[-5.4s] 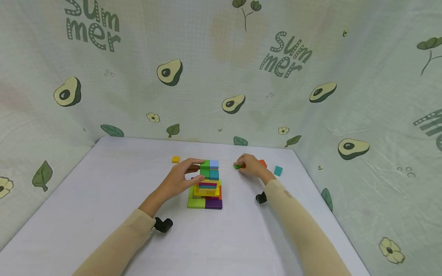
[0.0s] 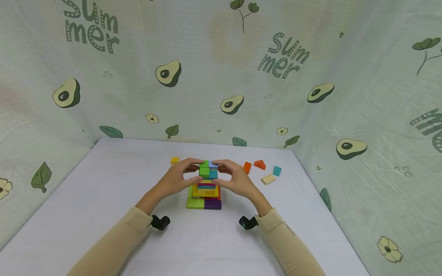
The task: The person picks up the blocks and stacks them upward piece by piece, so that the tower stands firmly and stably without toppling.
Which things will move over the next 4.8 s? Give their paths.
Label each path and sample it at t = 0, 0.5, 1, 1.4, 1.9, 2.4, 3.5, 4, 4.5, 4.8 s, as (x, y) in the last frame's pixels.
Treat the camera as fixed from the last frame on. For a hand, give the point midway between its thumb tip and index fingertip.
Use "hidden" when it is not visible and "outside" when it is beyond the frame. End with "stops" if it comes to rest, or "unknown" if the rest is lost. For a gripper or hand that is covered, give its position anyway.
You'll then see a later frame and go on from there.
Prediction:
green square block: (204, 171) (206, 171) (210, 171) (210, 172) stops
left hand: (204, 172) (204, 171) (205, 170) (205, 169) (206, 168) (207, 169) (208, 168) (186, 157) (173, 162) (172, 166)

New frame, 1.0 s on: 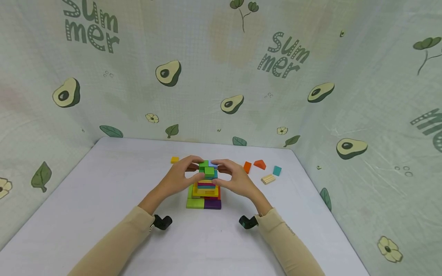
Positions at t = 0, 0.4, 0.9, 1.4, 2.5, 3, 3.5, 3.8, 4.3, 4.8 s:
left hand: (205, 170) (204, 169) (205, 168) (206, 169) (208, 167) (185, 156) (173, 162) (172, 166) (172, 171) (176, 170)

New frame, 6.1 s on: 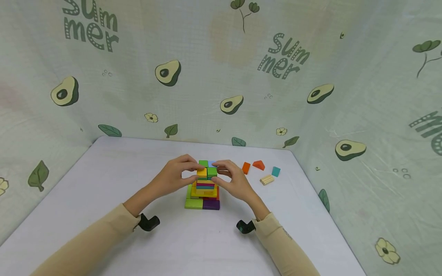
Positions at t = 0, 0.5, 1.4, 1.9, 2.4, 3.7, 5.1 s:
orange rectangular block: (246, 168) (246, 168) (246, 168) (246, 168) (246, 168) (241, 172) (208, 162)
right hand: (212, 173) (212, 173) (213, 174) (212, 173) (237, 167) (244, 173) (212, 166)

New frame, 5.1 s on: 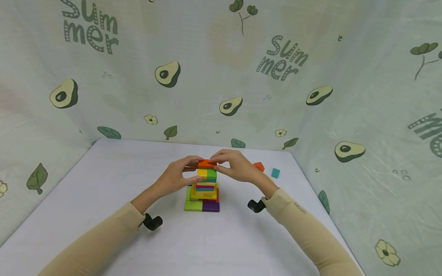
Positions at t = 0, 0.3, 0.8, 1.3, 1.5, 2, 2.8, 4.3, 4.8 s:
natural wood rectangular block: (266, 181) (266, 181) (266, 181) (265, 184) (259, 184) (220, 170) (206, 171) stops
orange triangular block: (259, 166) (259, 166) (259, 166) (259, 166) (259, 166) (259, 166) (259, 166) (258, 167) (248, 164)
right hand: (212, 167) (218, 165) (268, 178) (269, 187) (264, 185) (226, 175) (212, 176) (260, 170) (249, 166)

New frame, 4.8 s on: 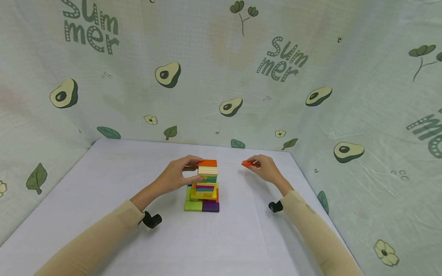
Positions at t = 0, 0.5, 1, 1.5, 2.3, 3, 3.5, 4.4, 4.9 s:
orange triangular block: (248, 164) (215, 160) (207, 161) stops
teal triangular block: (276, 173) (276, 173) (276, 173) (276, 173) (276, 173) (275, 180) (264, 179) (211, 168) (209, 168)
right hand: (249, 166) (218, 161) (210, 161) (209, 161) (273, 172) (278, 179) (268, 179) (213, 169) (214, 166)

